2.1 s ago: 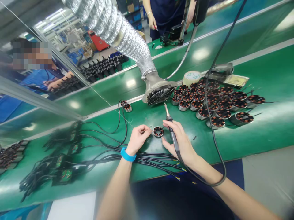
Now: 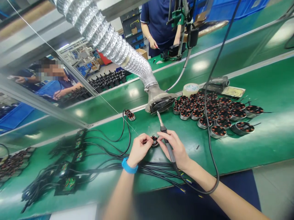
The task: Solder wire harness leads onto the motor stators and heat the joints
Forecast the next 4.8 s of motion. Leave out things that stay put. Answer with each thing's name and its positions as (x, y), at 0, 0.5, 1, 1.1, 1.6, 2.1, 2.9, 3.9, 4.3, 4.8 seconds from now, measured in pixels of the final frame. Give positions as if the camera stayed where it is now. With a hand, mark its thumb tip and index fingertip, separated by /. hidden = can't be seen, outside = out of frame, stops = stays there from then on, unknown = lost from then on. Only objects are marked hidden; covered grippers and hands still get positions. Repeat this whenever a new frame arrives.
grey soldering iron: (167, 142) (187, 149) (185, 148) (187, 148) (187, 148) (187, 147) (184, 150) (164, 143) (163, 145) (168, 142)
thin solder wire: (119, 114) (121, 116) (121, 117) (121, 117) (121, 116) (122, 117) (122, 116) (121, 108) (123, 105) (124, 107)
right hand: (162, 141)/(158, 133) (177, 144)/(171, 143) (175, 142)/(170, 143) (177, 141)/(171, 142) (177, 141)/(171, 142) (177, 141)/(171, 142) (172, 142)/(168, 138) (160, 141)/(153, 134) (160, 144)/(151, 137) (161, 140)/(159, 131)

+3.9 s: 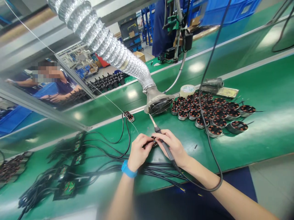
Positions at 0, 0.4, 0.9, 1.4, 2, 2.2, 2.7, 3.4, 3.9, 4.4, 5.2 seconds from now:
grey soldering iron: (163, 143) (162, 145) (167, 142) (164, 139) (162, 138) (162, 138) (186, 148) (182, 146) (184, 144) (182, 145) (162, 142)
thin solder wire: (120, 109) (123, 107) (129, 108) (131, 113) (131, 113) (131, 113) (131, 112) (129, 112) (129, 112) (129, 112) (122, 115)
left hand: (153, 142)/(155, 141) (152, 141)/(155, 143) (153, 138)/(155, 142) (151, 138)/(153, 142) (152, 139)/(153, 143) (152, 138)/(153, 143) (153, 138)/(153, 143) (153, 138)/(154, 142) (153, 138)/(154, 142) (152, 138)/(154, 142) (148, 140)/(149, 143)
right hand: (159, 141)/(152, 134) (160, 145)/(150, 138) (160, 141)/(158, 131) (158, 137)/(155, 130) (157, 138)/(153, 130) (157, 138)/(152, 130) (174, 142)/(169, 141) (172, 141)/(167, 142) (176, 139)/(170, 139) (170, 139)/(165, 137) (161, 142)/(154, 135)

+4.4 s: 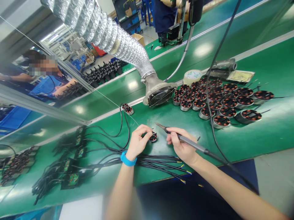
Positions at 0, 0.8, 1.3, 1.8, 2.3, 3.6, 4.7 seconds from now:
grey soldering iron: (184, 139) (162, 135) (161, 136) (161, 138) (162, 136) stops
thin solder wire: (119, 106) (111, 110) (113, 102) stops
left hand: (152, 132)/(154, 136) (148, 134)/(149, 137) (157, 131)/(152, 136) (153, 132)/(150, 138) (159, 138)/(154, 139) stops
right hand: (170, 133)/(166, 130) (161, 134)/(154, 129) (160, 134)/(153, 131) (158, 134)/(152, 131) (160, 136)/(153, 130) stops

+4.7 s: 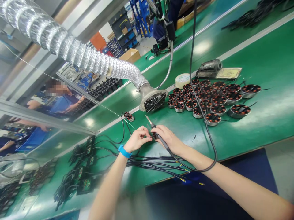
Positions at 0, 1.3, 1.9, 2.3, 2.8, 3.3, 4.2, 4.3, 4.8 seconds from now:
grey soldering iron: (159, 137) (189, 116) (188, 114) (172, 137) (173, 135) (172, 133) (172, 131) (172, 131) (173, 133)
copper-wound motor stator: (154, 135) (135, 119) stops
copper-wound motor stator: (199, 112) hidden hidden (167, 138) (164, 137) (162, 137) stops
black harness cable: (108, 150) hidden (120, 149) stops
thin solder wire: (110, 111) hidden hidden hidden (116, 121) (118, 125) (124, 120) (125, 120) (114, 125)
left hand: (154, 140)/(151, 140) (145, 132)/(146, 133) (157, 149)/(162, 151) (156, 138)/(156, 134) (154, 135)/(155, 139) (159, 136)/(158, 141) (167, 131)/(164, 136) (170, 132)/(164, 138) (164, 135)/(162, 135)
right hand: (157, 138)/(150, 133) (182, 122)/(174, 116) (195, 121)/(183, 118) (175, 141)/(166, 141) (167, 142)/(164, 134) (163, 142)/(162, 131) (163, 141)/(164, 128) stops

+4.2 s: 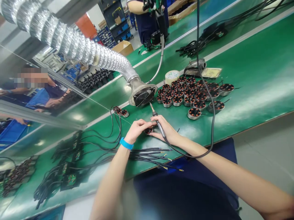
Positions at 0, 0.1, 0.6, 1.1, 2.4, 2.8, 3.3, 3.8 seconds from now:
grey soldering iron: (158, 124) (159, 124) (160, 126) (160, 124) (152, 126) (148, 130) (154, 127) (164, 126)
black harness cable: hidden hidden (137, 150) (118, 151) (101, 150) (101, 151) (102, 149) (105, 147)
thin solder wire: (110, 111) (111, 110) (100, 116) (100, 116) (97, 111) (98, 115) (99, 114) (102, 115)
left hand: (154, 124)/(152, 129) (157, 124)/(151, 130) (151, 127)/(149, 128) (159, 153)/(159, 152) (141, 126)/(141, 126) (145, 130)/(147, 131) (144, 130)/(143, 133) (141, 130)/(141, 132)
right hand: (150, 133)/(151, 121) (150, 134)/(151, 121) (150, 134)/(151, 121) (149, 131)/(151, 120) (141, 129)/(142, 123) (142, 129)/(137, 127) (145, 128)/(143, 125) (155, 122)/(150, 119)

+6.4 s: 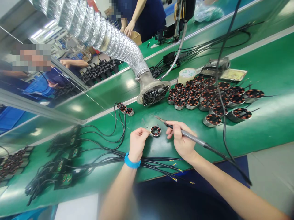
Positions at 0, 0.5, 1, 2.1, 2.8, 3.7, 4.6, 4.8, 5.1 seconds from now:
grey soldering iron: (186, 133) (167, 132) (162, 132) (166, 133) (187, 135) (191, 134) (168, 132) (165, 131) (163, 132)
thin solder wire: (113, 116) (110, 113) (112, 109) (116, 102) (118, 106) (119, 108) (117, 108) stops
right hand: (174, 124)/(166, 122) (160, 134)/(157, 120) (154, 134)/(152, 121) (160, 129)/(155, 121) (173, 130)/(168, 130) (177, 128)/(171, 128) (160, 129)/(156, 122) (159, 129)/(154, 122) (157, 129)/(151, 123)

